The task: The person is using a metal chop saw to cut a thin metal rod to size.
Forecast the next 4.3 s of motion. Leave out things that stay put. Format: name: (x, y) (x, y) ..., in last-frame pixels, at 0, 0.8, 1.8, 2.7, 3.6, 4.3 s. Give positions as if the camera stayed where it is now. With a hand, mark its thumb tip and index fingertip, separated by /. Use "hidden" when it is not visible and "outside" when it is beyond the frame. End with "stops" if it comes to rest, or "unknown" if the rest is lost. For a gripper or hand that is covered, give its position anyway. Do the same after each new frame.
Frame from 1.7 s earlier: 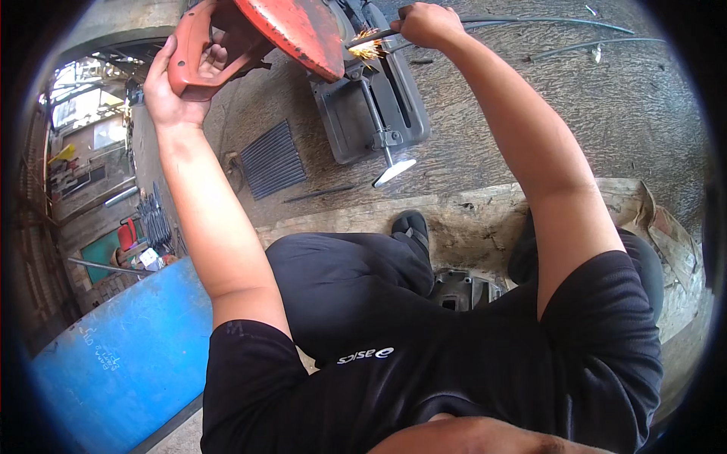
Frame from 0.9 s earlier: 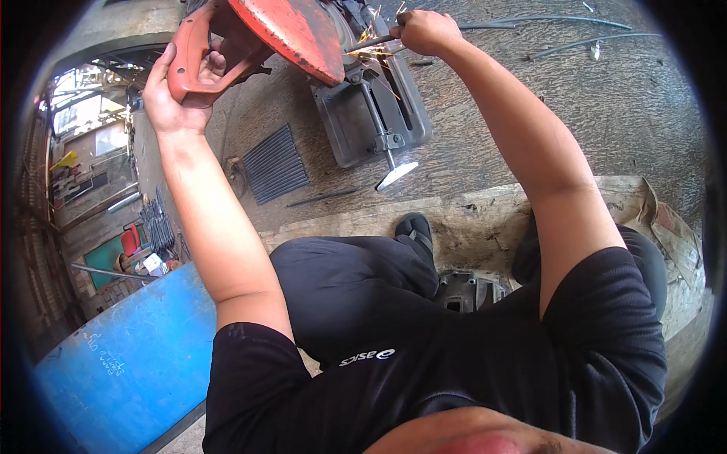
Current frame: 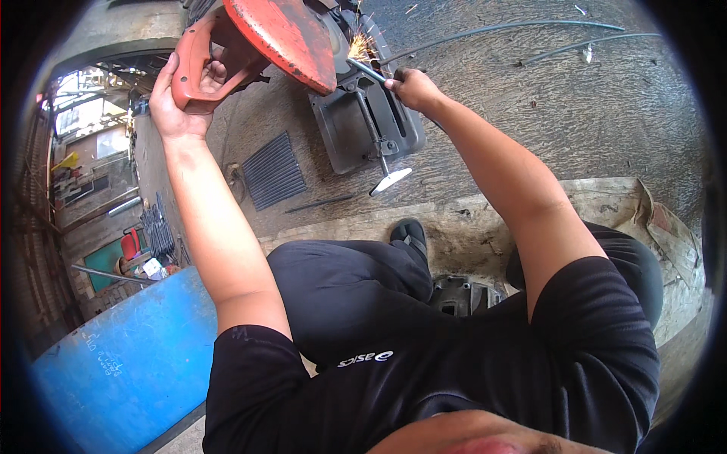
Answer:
short metal rod: (400, 93) (394, 110) (385, 115) (389, 116) (397, 111) (401, 94)
right hand: (383, 81)/(395, 87) (377, 88)/(379, 104) (368, 92)/(372, 103) (370, 94)/(370, 106) (376, 87)/(377, 101) (372, 89)/(391, 84)

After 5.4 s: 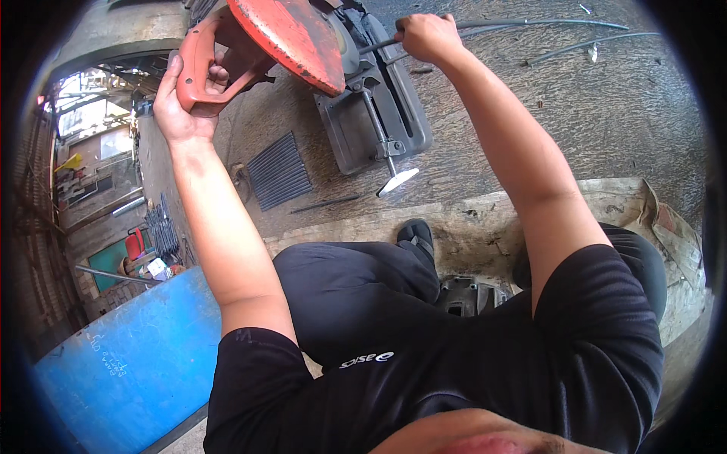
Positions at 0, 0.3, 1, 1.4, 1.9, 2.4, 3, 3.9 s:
short metal rod: (436, 31) (423, 21) (424, 33) (425, 30) (424, 27) (424, 27) (425, 27) (417, 81)
right hand: (401, 36)/(403, 33) (389, 34)/(396, 35) (390, 42)/(391, 39) (389, 44)/(389, 39) (388, 41)/(388, 37) (386, 40)/(388, 37) (387, 41)/(390, 40) (392, 64)/(396, 69)

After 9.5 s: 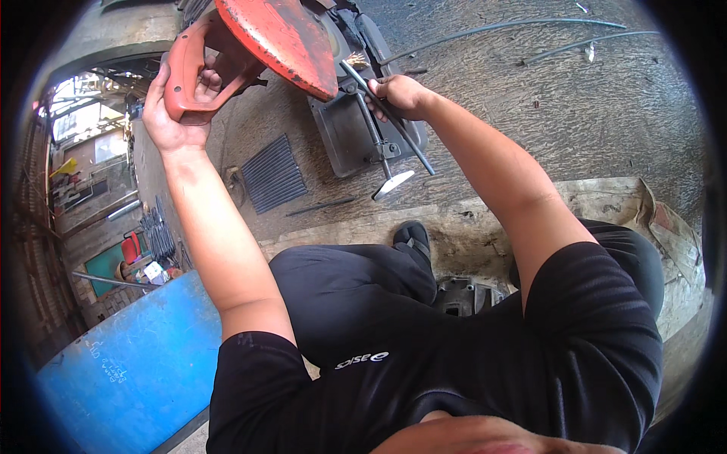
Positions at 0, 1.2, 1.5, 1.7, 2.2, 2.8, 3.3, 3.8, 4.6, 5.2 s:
short metal rod: (391, 115) (419, 32) (419, 33) (418, 33) (418, 33) (421, 37) (409, 81) (407, 79) (405, 103) (392, 117)
left hand: (161, 72)/(190, 50) (160, 71)/(196, 51) (162, 72)/(195, 50) (163, 72)/(196, 50) (161, 70)/(197, 49) (163, 69)/(198, 51) (169, 69)/(198, 55) (167, 65)/(205, 51) (162, 64)/(194, 39) (166, 73)/(192, 54)
right hand: (366, 83)/(368, 102) (372, 44)/(382, 39) (372, 42)/(380, 38) (374, 42)/(381, 38) (372, 40)/(381, 38) (374, 42)/(385, 39) (383, 59)/(384, 70) (389, 70)/(389, 72) (379, 79)/(382, 86) (366, 95)/(372, 96)

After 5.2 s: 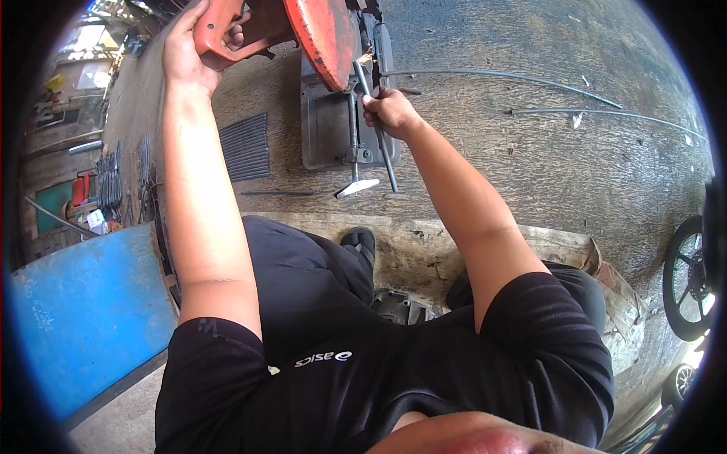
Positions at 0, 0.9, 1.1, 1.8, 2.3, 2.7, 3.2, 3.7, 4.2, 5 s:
short metal rod: (377, 125) (416, 92) (437, 72) (434, 61) (432, 60) (433, 58) (432, 58) (429, 54) (430, 51) (381, 106)
orange chop saw head with handle: (286, 23) (288, 25) (288, 26) (285, 24) (285, 18) (288, 18) (288, 14) (289, 13) stops
right hand: (360, 98)/(365, 100) (388, 77)/(392, 77) (399, 63)/(402, 61) (395, 57)/(390, 53) (395, 58)/(387, 53) (391, 58)/(388, 54) (391, 59)/(385, 54) (392, 54)/(386, 49) (388, 54)/(386, 50) (360, 89)/(372, 92)

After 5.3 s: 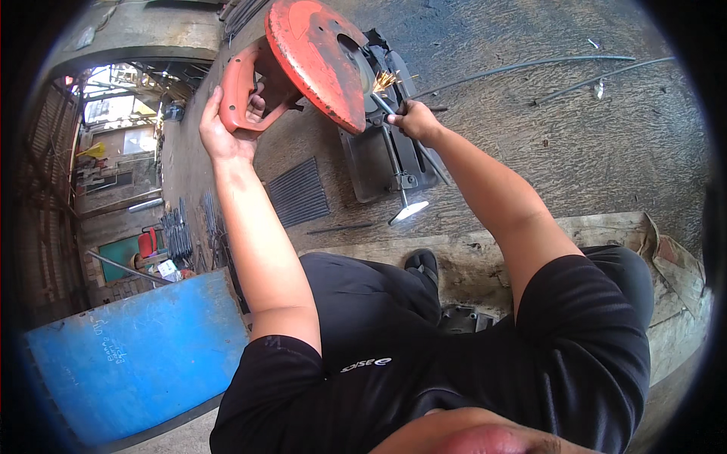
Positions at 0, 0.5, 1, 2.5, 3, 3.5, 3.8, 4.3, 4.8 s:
right hand: (387, 119)/(397, 118) (387, 118)/(392, 125) (392, 119)/(393, 132) (388, 116)/(389, 128) (390, 115)/(386, 130) (388, 117)/(391, 126) (393, 115)/(394, 119) stops

